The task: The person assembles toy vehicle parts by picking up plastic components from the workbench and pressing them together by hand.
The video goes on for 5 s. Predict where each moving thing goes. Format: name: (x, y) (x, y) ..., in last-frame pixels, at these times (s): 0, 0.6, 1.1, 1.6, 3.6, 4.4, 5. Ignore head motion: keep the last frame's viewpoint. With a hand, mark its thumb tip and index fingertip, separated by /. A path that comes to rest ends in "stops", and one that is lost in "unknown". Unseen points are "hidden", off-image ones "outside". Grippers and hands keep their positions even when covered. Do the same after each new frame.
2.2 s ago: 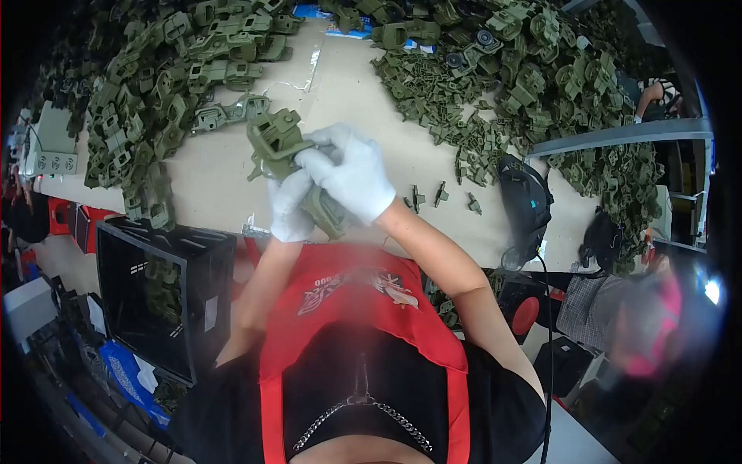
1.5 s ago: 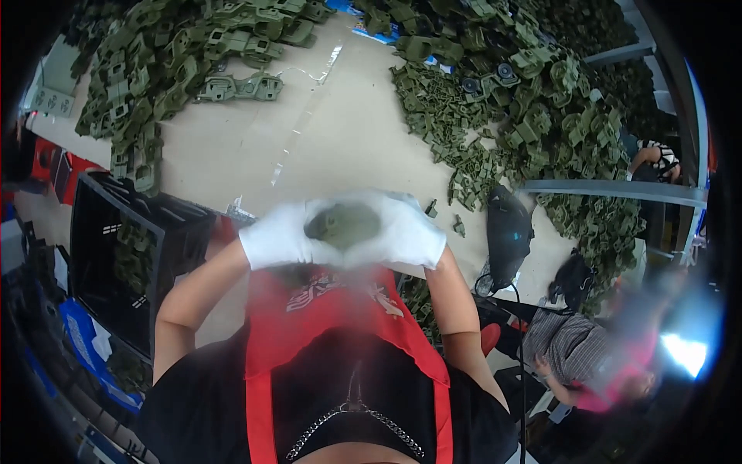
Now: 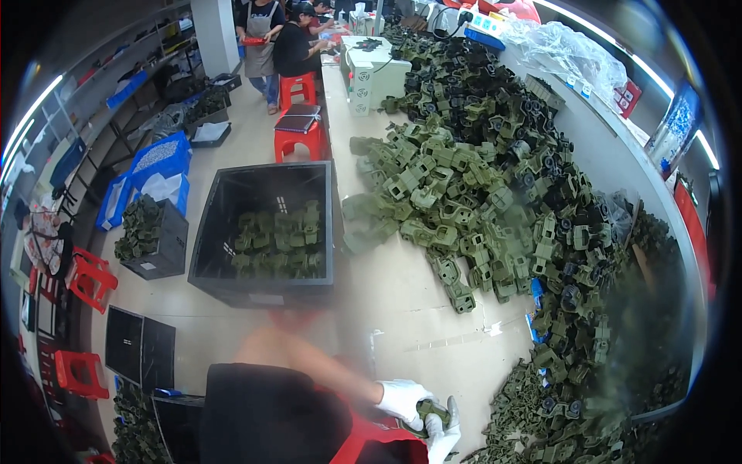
green toy vehicle assembly: (431, 414) (418, 408) (416, 411) (404, 399) hidden hidden hidden
green toy vehicle body shell: (452, 282) (452, 282) (452, 282) (452, 282) (446, 285) (434, 383) (469, 401)
green toy vehicle chassis: hidden hidden hidden hidden hidden (444, 402) (437, 382)
left hand: (420, 429)/(438, 410) (382, 421)/(414, 393) (400, 406)/(408, 371) (400, 414)/(416, 391) (454, 274)/(453, 273) (437, 395)/(450, 378) (415, 391)/(437, 380)
right hand: (433, 415)/(453, 398) (426, 422)/(452, 400) (418, 447)/(433, 439) (408, 409)/(425, 398) outside (446, 408)/(471, 404) (422, 409)/(435, 405)

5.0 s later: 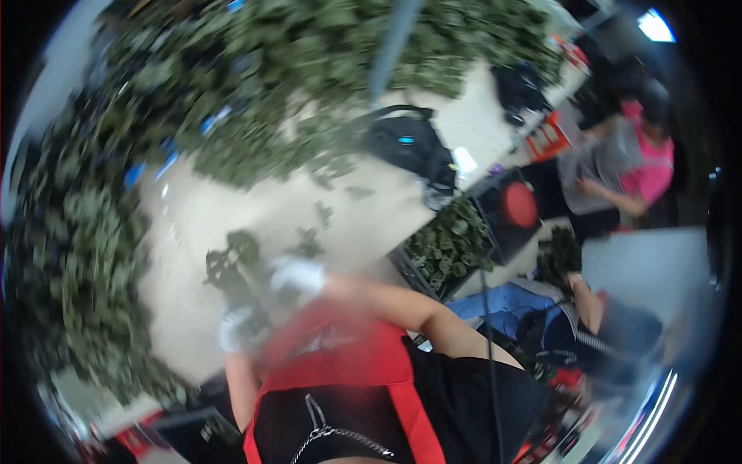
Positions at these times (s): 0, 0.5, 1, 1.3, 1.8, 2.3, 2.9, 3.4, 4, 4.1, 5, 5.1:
green toy vehicle body shell: (247, 255) (247, 255) (247, 255) (247, 255) (247, 255) (247, 255) (247, 255) (247, 255) (247, 255) (247, 255) (247, 255) (245, 240)
green toy vehicle chassis: (234, 284) (240, 295) (245, 288) (247, 291) (256, 286) (265, 289) (250, 290) (260, 304) (257, 316) (256, 315) (241, 325) (236, 322)
small green plastic clip: (359, 191) (359, 191) (359, 191) (359, 191) (359, 191) (359, 191) (311, 259) (298, 314) (288, 318) (288, 317) (269, 322) (267, 321)
small green plastic clip: (323, 213) (317, 215) (245, 264) (240, 269) (249, 263) (258, 261) hidden hidden hidden hidden hidden hidden
left hand: (250, 309)/(234, 280) (233, 291)/(248, 283) (254, 285)/(230, 266) (265, 290)/(241, 274) (274, 282)/(247, 268) (281, 289)/(253, 268) (255, 289)/(256, 277) (275, 307)/(264, 296) (285, 324)/(269, 303) (284, 325)/(267, 304) (251, 323)/(241, 305) (238, 324)/(231, 305)
right hand: (267, 288)/(261, 266) (313, 227)/(322, 214) (253, 266)/(246, 248) (247, 268)/(252, 257) (259, 266)/(261, 257) (267, 267)/(271, 261) (311, 268)/(308, 258) (298, 312)/(302, 303) (292, 316)/(295, 310) (294, 320)/(298, 314) (259, 259)/(264, 238) (244, 237)/(251, 210)

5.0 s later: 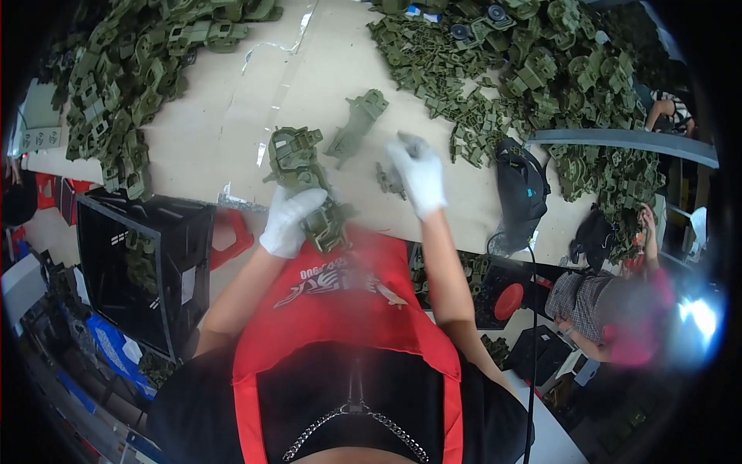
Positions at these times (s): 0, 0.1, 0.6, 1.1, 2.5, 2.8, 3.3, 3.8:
green toy vehicle body shell: (356, 125) (358, 121) (311, 169) (317, 144) (345, 214) (351, 224) (344, 218) (345, 205)
green toy vehicle chassis: (306, 186) (309, 180) (286, 161) (289, 139) (345, 227) (348, 236) (343, 231) (334, 221)
left hand: (322, 196)/(324, 170) (314, 185)/(317, 161) (270, 190)/(314, 150) (301, 174)/(328, 127) (337, 246)/(330, 183) (352, 265)/(339, 204) (345, 260)/(336, 211) (352, 240)/(336, 190)
right hand: (378, 153)/(390, 141) (364, 119)/(389, 107) (340, 171)/(335, 143) (342, 148)/(341, 131) (357, 255)/(345, 190) (363, 259)/(351, 196) (349, 250)/(343, 191) (334, 240)/(357, 158)

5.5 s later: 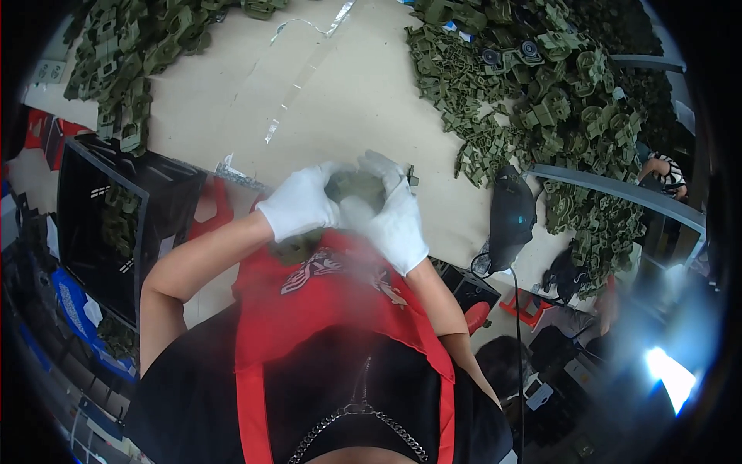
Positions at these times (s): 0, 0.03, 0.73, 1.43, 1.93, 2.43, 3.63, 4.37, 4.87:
green toy vehicle body shell: (350, 193) (350, 193) (360, 207) (343, 209) (358, 201) (358, 204) (318, 209) (340, 205) (418, 182)
green toy vehicle chassis: (339, 206) (339, 207) (357, 220) (331, 223) (352, 214) (351, 215) (318, 216) (338, 213) (415, 190)
left hand: (351, 220)/(351, 172) (352, 220)/(350, 172) (361, 238)/(356, 183) (356, 221)/(357, 180) (359, 239)/(361, 182) (361, 229)/(357, 180) (323, 237)/(325, 186) (336, 229)/(346, 176) (414, 201)/(427, 141)
right hand: (349, 207)/(368, 162) (347, 208)/(369, 163) (367, 223)/(373, 170) (371, 197)/(371, 167) (356, 213)/(379, 167) (374, 206)/(378, 168) (315, 224)/(321, 192) (343, 239)/(348, 178) (409, 199)/(421, 177)

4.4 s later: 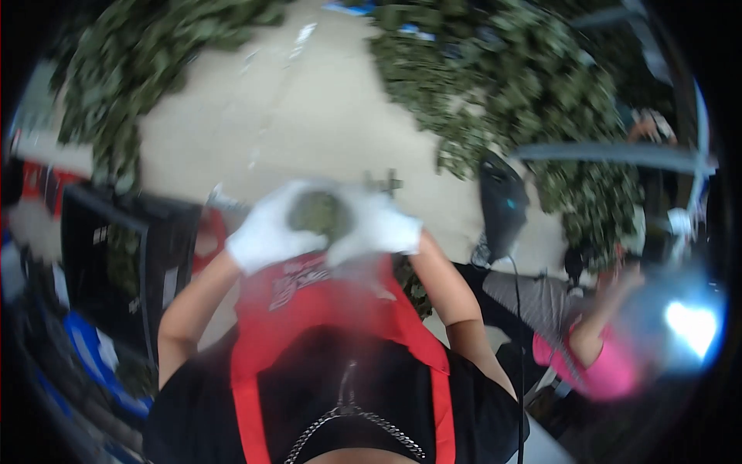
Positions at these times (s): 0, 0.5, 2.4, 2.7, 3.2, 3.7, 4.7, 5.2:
green toy vehicle body shell: (319, 216) (393, 182) hidden hidden hidden hidden hidden hidden
green toy vehicle chassis: (319, 224) (391, 190) hidden hidden hidden hidden hidden hidden
pile of small green plastic parts: (435, 102) (435, 102) (406, 95) (417, 106) (398, 110) (391, 96) (405, 110) (405, 110)
left hand: (318, 239)/(319, 188) (391, 200)/(394, 142) (376, 190)/(391, 177) (449, 114)/(459, 96) (471, 101)/(476, 89) (427, 131)/(431, 117) (311, 129)/(310, 107) (186, 81)/(166, 71)
right hand: (327, 248)/(325, 190) (386, 200)/(395, 177) (453, 119)/(456, 122) (489, 141)/(491, 137) (479, 126)/(485, 124) (484, 121)/(500, 113) (571, 177)/(577, 166) (477, 165)/(481, 162)

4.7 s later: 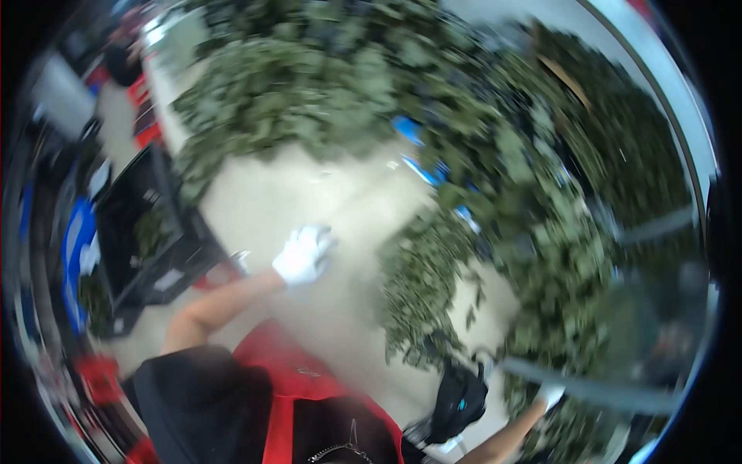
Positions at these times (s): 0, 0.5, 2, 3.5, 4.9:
green toy vehicle chassis: hidden hidden (267, 221) (277, 277) (295, 302)
green toy vehicle body shell: hidden (250, 137) (221, 186) (309, 254) (309, 254)
left hand: (325, 260)/(332, 242) (261, 157)/(251, 137) (239, 195)/(230, 175) (291, 287)/(293, 269) (306, 317)/(304, 282)
right hand: (555, 378)/(567, 368) (453, 348)/(460, 346) (274, 212)/(291, 217) (356, 268)/(364, 260) (319, 297)/(327, 297)

